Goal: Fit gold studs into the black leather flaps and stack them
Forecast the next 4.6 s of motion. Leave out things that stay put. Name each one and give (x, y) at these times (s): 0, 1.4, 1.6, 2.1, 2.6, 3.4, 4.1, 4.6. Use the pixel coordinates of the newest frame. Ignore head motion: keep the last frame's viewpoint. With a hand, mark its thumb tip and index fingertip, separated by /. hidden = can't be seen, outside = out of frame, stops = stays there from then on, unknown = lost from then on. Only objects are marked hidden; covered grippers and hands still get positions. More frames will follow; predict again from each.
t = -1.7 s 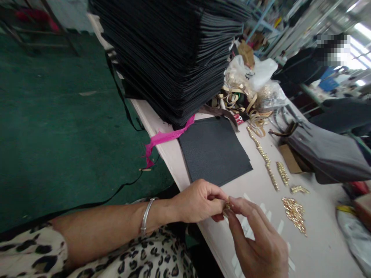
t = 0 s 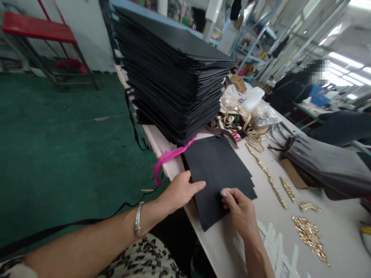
black leather flap: (216, 182) (230, 218) (232, 217) (232, 219) (292, 273) (264, 255) (268, 255) (264, 251)
strip of gold studs: hidden hidden (187, 237) (207, 233) (224, 229) (205, 233) (208, 235) (208, 237)
gold stud: (222, 193) (225, 215) (224, 214) (229, 221) (239, 236) (252, 257) (265, 266) (260, 264)
right hand: (223, 191)/(222, 196) (225, 214)/(223, 214) (224, 213)/(222, 214) (231, 217)/(234, 217) (299, 276)/(289, 264) (321, 253)/(326, 260) outside/(268, 274) (264, 270)/(259, 270)

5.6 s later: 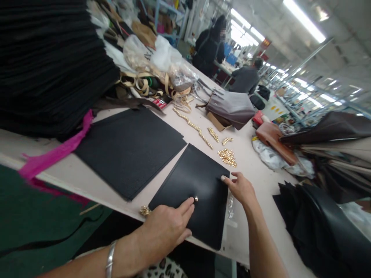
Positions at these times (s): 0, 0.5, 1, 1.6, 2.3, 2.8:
black leather flap: (194, 193) (197, 193) (255, 218) (222, 177) stops
black leather flap: (132, 148) (132, 148) (132, 148) (132, 148) (142, 173) (144, 182)
strip of gold studs: (145, 210) (144, 214) (142, 215) (140, 215) (56, 216) hidden
gold stud: (197, 198) (194, 196) (257, 218) hidden hidden hidden
gold stud: hidden hidden hidden hidden (145, 169) (140, 180)
left hand: (186, 231)/(194, 207) (183, 225)/(197, 207) (173, 218)/(180, 180) (133, 218)/(148, 175) (84, 196)/(97, 181) unknown
right hand: (222, 176)/(229, 174) (218, 174)/(224, 167) (249, 196)/(249, 189) (145, 215)/(131, 222) (146, 168)/(145, 168) (136, 180)/(140, 181)

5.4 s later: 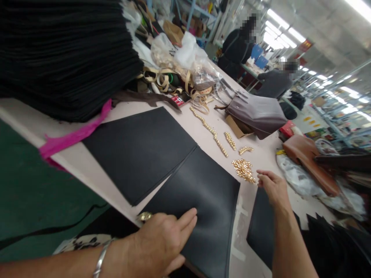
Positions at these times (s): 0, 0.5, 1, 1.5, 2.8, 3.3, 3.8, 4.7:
black leather flap: (200, 210) (200, 205) (202, 202) (202, 200) hidden (278, 238) stops
strip of gold studs: (144, 217) (149, 216) (151, 219) (149, 223) (177, 247) (166, 233) (170, 225) (175, 212)
gold stud: (197, 208) (202, 210) (204, 216) (204, 221) hidden (283, 260) stops
left hand: (182, 261)/(197, 221) (187, 260)/(195, 227) (187, 257)/(193, 228) (185, 247)/(194, 229) (175, 251)/(200, 212) (165, 240)/(181, 192) unknown
right hand: (258, 175)/(255, 172) (202, 218)/(201, 212) (195, 217)/(197, 217) (193, 216)/(200, 220) unknown

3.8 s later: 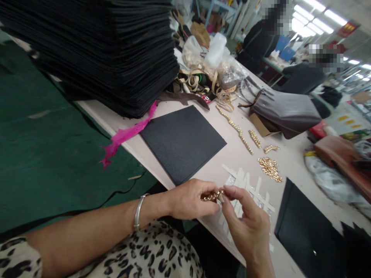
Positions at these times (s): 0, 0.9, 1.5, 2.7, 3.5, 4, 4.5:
black leather flap: (184, 142) (184, 142) (184, 142) (184, 142) (184, 142) (182, 143) (190, 170)
strip of gold studs: (216, 201) (218, 193) (216, 193) (184, 189) (160, 186) (133, 176) (149, 173)
gold stud: hidden hidden hidden hidden (185, 161) (185, 147) (193, 188)
right hand: (225, 198)/(224, 190) (227, 200)/(222, 193) (227, 202)/(219, 195) (188, 188)/(178, 188) (184, 167)/(180, 160) (188, 148)/(186, 146) (194, 188)/(190, 186)

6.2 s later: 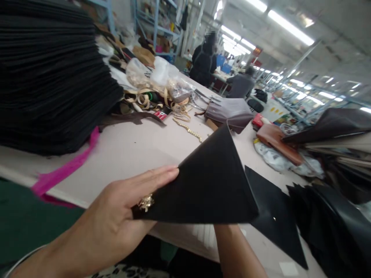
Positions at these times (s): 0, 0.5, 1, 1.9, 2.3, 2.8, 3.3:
black leather flap: (209, 185) (195, 198) (195, 199) (194, 202) (189, 198) (187, 196) (186, 191)
strip of gold studs: (146, 202) (182, 232) hidden hidden hidden hidden hidden
left hand: (159, 204)/(178, 176) (171, 238)/(195, 211) unknown

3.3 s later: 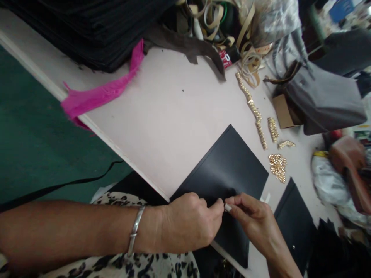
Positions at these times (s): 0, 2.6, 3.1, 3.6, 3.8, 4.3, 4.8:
black leather flap: (227, 185) (349, 240) hidden hidden hidden hidden hidden
left hand: (215, 225)/(221, 212) (215, 194)/(219, 186) unknown
right hand: (227, 204)/(224, 206) (225, 197)/(224, 185) unknown

